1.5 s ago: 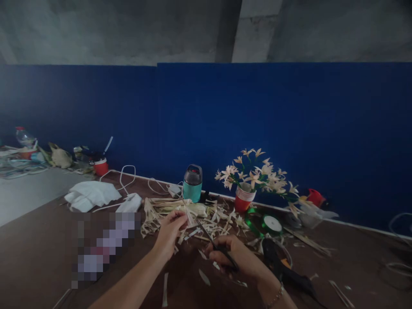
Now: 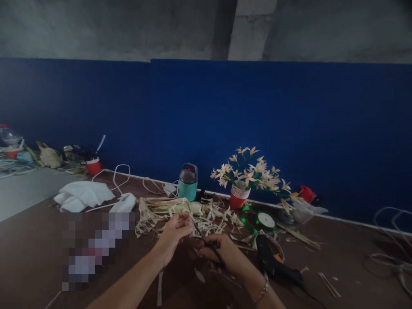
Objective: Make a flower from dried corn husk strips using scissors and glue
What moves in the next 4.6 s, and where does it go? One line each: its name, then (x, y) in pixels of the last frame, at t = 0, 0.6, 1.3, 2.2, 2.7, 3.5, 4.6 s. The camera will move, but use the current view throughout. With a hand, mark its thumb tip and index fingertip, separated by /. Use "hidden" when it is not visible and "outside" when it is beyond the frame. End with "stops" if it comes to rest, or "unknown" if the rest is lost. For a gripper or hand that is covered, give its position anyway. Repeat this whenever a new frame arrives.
black-handled scissors: (205, 241) (204, 242) (206, 242) (206, 245) (202, 240) (201, 241) (214, 230)
small corn husk petal piece: (189, 221) (188, 221) (191, 223) (179, 218) (191, 221) (191, 223) (200, 228)
left hand: (194, 228)/(188, 219) (192, 229)/(188, 217) (194, 230)/(189, 217) (186, 219)/(179, 211) (194, 228)/(188, 215) (195, 229)/(189, 216) (201, 243)/(198, 222)
right hand: (197, 250)/(199, 252) (198, 256)/(199, 253) (199, 249)/(201, 251) (198, 253)/(203, 258) (195, 248)/(195, 245) (193, 248)/(194, 249) (202, 236)/(207, 226)

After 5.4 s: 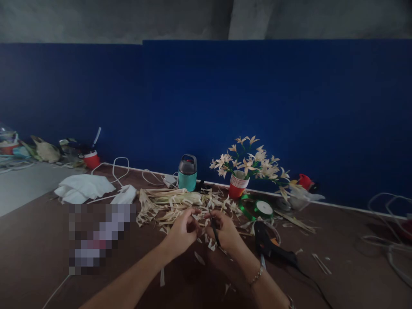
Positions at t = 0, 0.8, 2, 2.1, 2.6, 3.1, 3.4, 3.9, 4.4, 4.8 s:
black-handled scissors: (212, 223) (217, 228) (234, 223) (233, 218) (234, 233) (234, 240) (232, 238) (231, 235) (219, 233) (218, 221)
small corn husk petal piece: (198, 221) (194, 231) (207, 263) stops
small corn husk strip: hidden hidden hidden hidden hidden hidden hidden (189, 218) (194, 211) (199, 219)
left hand: (201, 232)/(201, 215) (194, 238)/(199, 237) (199, 243)/(201, 247) (194, 230)/(196, 232) (180, 210)/(182, 212) (185, 214)/(186, 220) (185, 215)/(187, 219) (191, 218)/(194, 217) (195, 215)/(193, 222) (198, 224)/(196, 229)
right hand: (206, 230)/(205, 220) (219, 239)/(211, 232) (239, 229)/(233, 224) (238, 224)/(232, 219) (242, 238)/(235, 238) (241, 248)/(236, 248) (232, 247)/(235, 254) (234, 242)/(234, 250) (219, 239)/(220, 245) (205, 221)/(205, 218)

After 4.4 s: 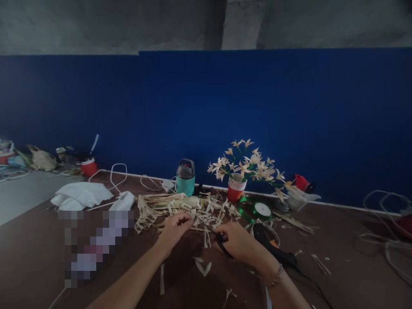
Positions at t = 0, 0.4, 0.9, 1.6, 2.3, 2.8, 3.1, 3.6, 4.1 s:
black-handled scissors: (218, 237) (216, 225) (206, 229) (212, 229) (201, 235) stops
small corn husk strip: (193, 215) (198, 224) (199, 233) (201, 226) (192, 215) stops
left hand: (194, 220)/(192, 226) (197, 229)/(196, 233) (200, 227)/(199, 236) (201, 226)/(200, 232) (194, 219)/(193, 223) stops
right hand: (218, 243)/(219, 249) (203, 225)/(204, 222) (207, 237)/(199, 233) (199, 228)/(204, 228) (190, 241)/(194, 240) stops

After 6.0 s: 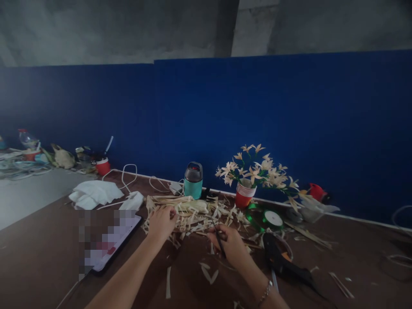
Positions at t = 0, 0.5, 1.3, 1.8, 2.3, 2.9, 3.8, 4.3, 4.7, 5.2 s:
black-handled scissors: (218, 234) (217, 237) (227, 228) (226, 228) (228, 227) (227, 229) (221, 234) (228, 226) stops
left hand: (174, 214)/(175, 213) (173, 207)/(175, 207) (183, 221)/(190, 217) (174, 239)/(177, 235) (167, 227)/(171, 227) (200, 257)/(206, 256) (204, 242)/(206, 237) (174, 208)/(176, 210) (190, 217)/(190, 216) (194, 212)/(196, 213)
right hand: (206, 235)/(209, 235) (205, 237)/(208, 236) (214, 228)/(219, 222) (221, 227)/(224, 213) (221, 226)/(223, 216) (222, 228)/(222, 217) (214, 239)/(210, 227) (225, 227)/(224, 218) stops

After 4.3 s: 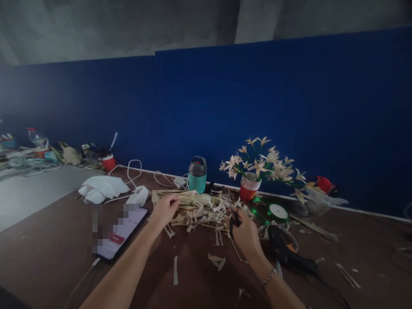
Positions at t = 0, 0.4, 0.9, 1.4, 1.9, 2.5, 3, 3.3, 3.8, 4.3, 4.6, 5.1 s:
black-handled scissors: (232, 219) (232, 218) (233, 219) (232, 218) (232, 218) (231, 218) (235, 214) (235, 216) (231, 219) (229, 220) (236, 216) (241, 211)
wide fringed corn husk: (198, 199) (198, 199) (198, 199) (197, 200) (198, 199) (196, 200) (213, 201) (219, 210) (216, 226) (211, 217) (211, 217) (198, 206)
left hand: (179, 202)/(181, 204) (195, 210)/(195, 209) (199, 205)/(201, 206) (183, 196)/(183, 197) (186, 199)/(188, 199) (192, 194)/(191, 195) (208, 211)/(212, 212) (219, 229)/(221, 227) (220, 221)/(219, 217) (215, 213)/(212, 210) (215, 214)/(215, 211) (202, 200)/(201, 200)
right hand: (230, 220)/(229, 211) (228, 218)/(227, 210) (227, 218)/(227, 211) (227, 219)/(226, 210) (227, 219)/(226, 210) (226, 218)/(225, 210) (227, 211)/(225, 211) (223, 217)/(226, 211) (219, 221)/(221, 211) (217, 223)/(221, 211) (223, 215)/(226, 206) (227, 211)/(232, 206)

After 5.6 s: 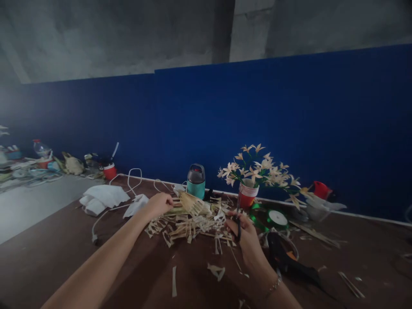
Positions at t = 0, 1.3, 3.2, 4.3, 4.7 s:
black-handled scissors: (238, 217) (233, 221) (230, 225) (217, 234) (215, 235)
pale corn husk scrap: hidden hidden (213, 228) (201, 217) (204, 220)
left hand: (174, 208)/(174, 209) (182, 208)/(183, 205) (211, 233)/(210, 235) (199, 214)/(196, 222) (204, 217)/(200, 227)
right hand: (225, 219)/(228, 215) (221, 222)/(224, 217) (218, 228)/(222, 219) (207, 241)/(207, 232) (205, 240)/(205, 237)

